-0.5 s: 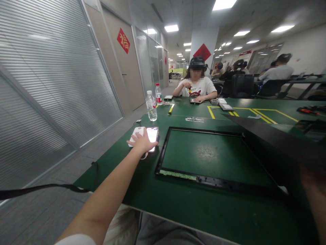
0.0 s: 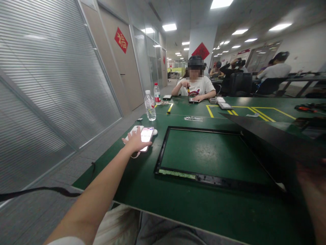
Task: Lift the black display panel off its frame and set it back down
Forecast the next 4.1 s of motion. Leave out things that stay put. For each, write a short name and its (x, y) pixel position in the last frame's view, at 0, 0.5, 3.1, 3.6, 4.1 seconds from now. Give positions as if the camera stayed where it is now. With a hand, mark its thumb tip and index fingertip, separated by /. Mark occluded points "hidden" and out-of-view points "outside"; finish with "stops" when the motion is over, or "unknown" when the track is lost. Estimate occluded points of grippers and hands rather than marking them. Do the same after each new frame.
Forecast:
black display panel: hidden hidden hidden (227, 143) (213, 147)
left hand: (151, 142)/(139, 126) (156, 141)/(163, 137) (169, 139)/(169, 132) (162, 133)/(171, 132) (161, 134)/(165, 129)

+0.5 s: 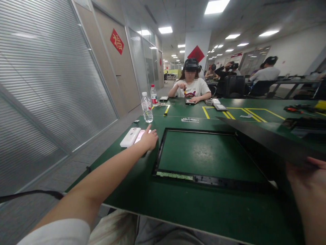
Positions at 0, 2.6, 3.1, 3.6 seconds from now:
black display panel: hidden hidden (223, 144) (209, 148)
left hand: (154, 143)/(160, 139) (166, 141)/(166, 134) (159, 135)/(168, 134) (159, 137)/(162, 131)

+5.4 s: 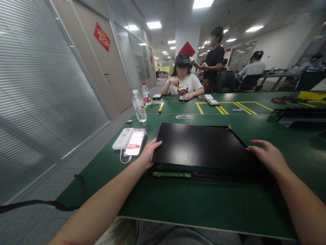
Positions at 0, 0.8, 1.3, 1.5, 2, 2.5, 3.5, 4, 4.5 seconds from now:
left hand: (164, 143)/(165, 136) (161, 141)/(160, 137) (161, 140)/(160, 137) (162, 140)/(160, 137) (163, 142)/(161, 136) (162, 147)/(161, 142) (164, 152)/(162, 147) (165, 156)/(166, 144) (164, 169)/(172, 157)
right hand: (247, 146)/(250, 143) (246, 148)/(249, 144) (247, 148)/(248, 146) (247, 148)/(247, 146) (247, 147)/(248, 147) (247, 147)/(248, 147) (247, 148)/(248, 150) stops

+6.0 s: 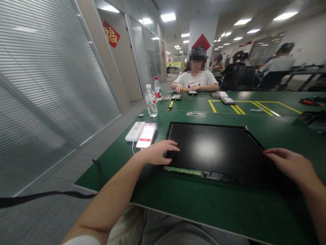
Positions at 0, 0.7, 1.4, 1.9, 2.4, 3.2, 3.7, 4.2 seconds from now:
left hand: (170, 161)/(180, 151) (164, 147)/(175, 143) (165, 147)/(175, 145) (165, 147)/(169, 136) (167, 143)/(173, 131) (177, 142)/(170, 132) (176, 143)/(174, 132) (176, 142)/(175, 130)

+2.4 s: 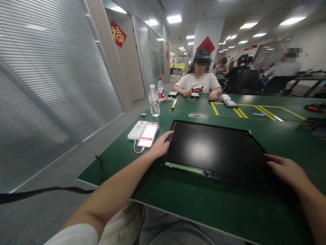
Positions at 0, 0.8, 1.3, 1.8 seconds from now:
left hand: (169, 143)/(175, 132) (178, 142)/(172, 132) stops

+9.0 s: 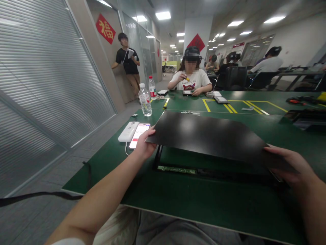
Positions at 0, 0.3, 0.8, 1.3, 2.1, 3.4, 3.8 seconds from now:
black display panel: (211, 136) (203, 136) (206, 139) (208, 142) (209, 143) (206, 142) (206, 141)
left hand: (157, 131)/(161, 124) (158, 132)/(163, 122) (164, 136)/(167, 126) (167, 139)/(170, 131) (169, 140)/(166, 136) (168, 141)/(166, 131) (167, 140)/(165, 131)
right hand: (262, 152)/(256, 143) (259, 151)/(253, 144) (261, 149)/(260, 141) (262, 150)/(261, 146) (259, 149)/(259, 148) (255, 150)/(251, 150) (256, 149)/(253, 151)

